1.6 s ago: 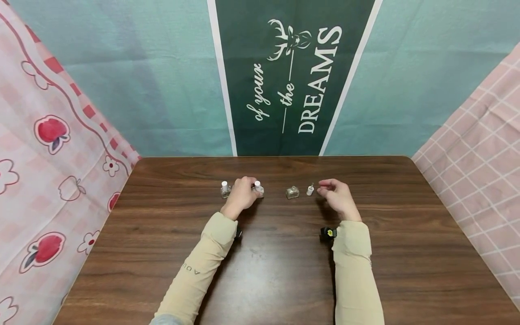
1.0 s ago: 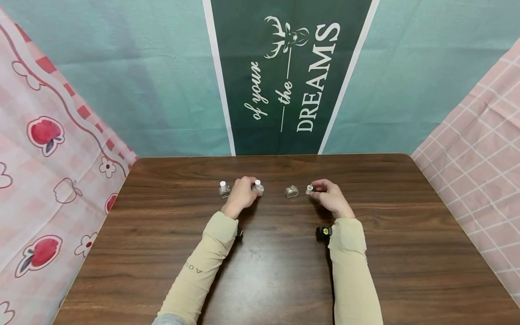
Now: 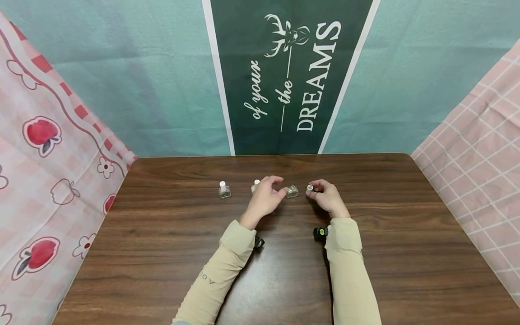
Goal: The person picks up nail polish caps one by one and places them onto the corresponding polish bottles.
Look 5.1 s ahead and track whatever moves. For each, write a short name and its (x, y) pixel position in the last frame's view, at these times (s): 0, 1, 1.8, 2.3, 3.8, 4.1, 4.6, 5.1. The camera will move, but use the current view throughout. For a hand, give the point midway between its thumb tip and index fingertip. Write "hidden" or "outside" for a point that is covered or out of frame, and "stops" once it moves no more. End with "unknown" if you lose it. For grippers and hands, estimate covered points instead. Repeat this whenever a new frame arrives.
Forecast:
clear glass nail polish bottle: (292, 191) (291, 190) (292, 190) (291, 192) (278, 200) (268, 198) (265, 199) (262, 195)
white nail polish cap with brush: (310, 190) (310, 190) (310, 189) (310, 189) (303, 182) (297, 183) (290, 186) (289, 182)
left hand: (290, 185) (297, 192) (298, 192) (298, 193) (285, 199) (274, 196) (268, 195) (265, 192)
right hand: (315, 190) (315, 191) (315, 191) (316, 191) (308, 183) (301, 186) (293, 188) (290, 184)

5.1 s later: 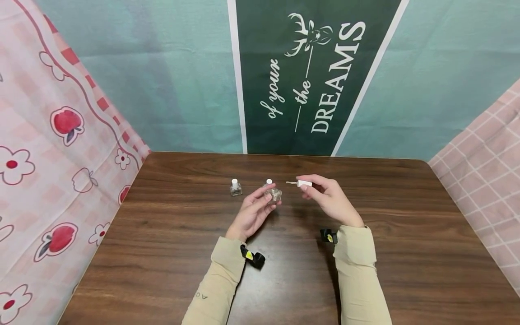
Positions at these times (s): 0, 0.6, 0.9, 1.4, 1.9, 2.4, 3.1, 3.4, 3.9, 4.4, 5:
white nail polish cap with brush: (304, 183) (303, 187) (301, 188) (298, 188) (298, 189) (294, 191) (291, 194) stops
right hand: (305, 185) (306, 189) (303, 189) (302, 190) (301, 191) (296, 193) (293, 195) (293, 196) (291, 197) (293, 193) (295, 197)

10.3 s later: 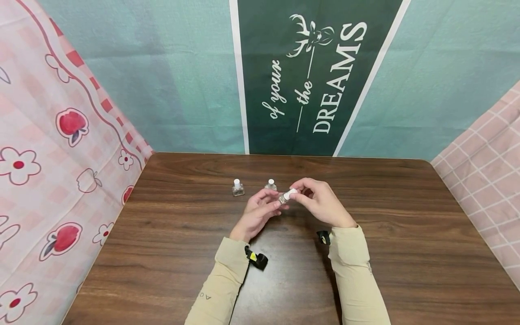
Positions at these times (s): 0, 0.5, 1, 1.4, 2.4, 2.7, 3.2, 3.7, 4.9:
white nail polish cap with brush: (290, 194) (289, 194) (289, 194) (290, 194) (289, 196) (289, 197) (286, 194) (273, 188) (284, 194)
left hand: (284, 200) (285, 203) (287, 203) (288, 198) (293, 206) (292, 207) (290, 204) (288, 196) (290, 200)

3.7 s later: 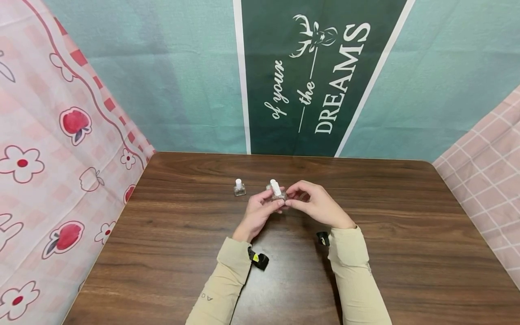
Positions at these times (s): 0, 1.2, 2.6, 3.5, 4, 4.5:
clear glass nail polish bottle: (279, 199) (286, 201) (304, 194) stops
white nail polish cap with brush: (275, 188) (286, 195) (306, 187) stops
left hand: (290, 196) (292, 200) (289, 219) (290, 219) (289, 223) (293, 229)
right hand: (291, 201) (293, 205) (313, 197) (315, 197) (313, 198) (344, 184)

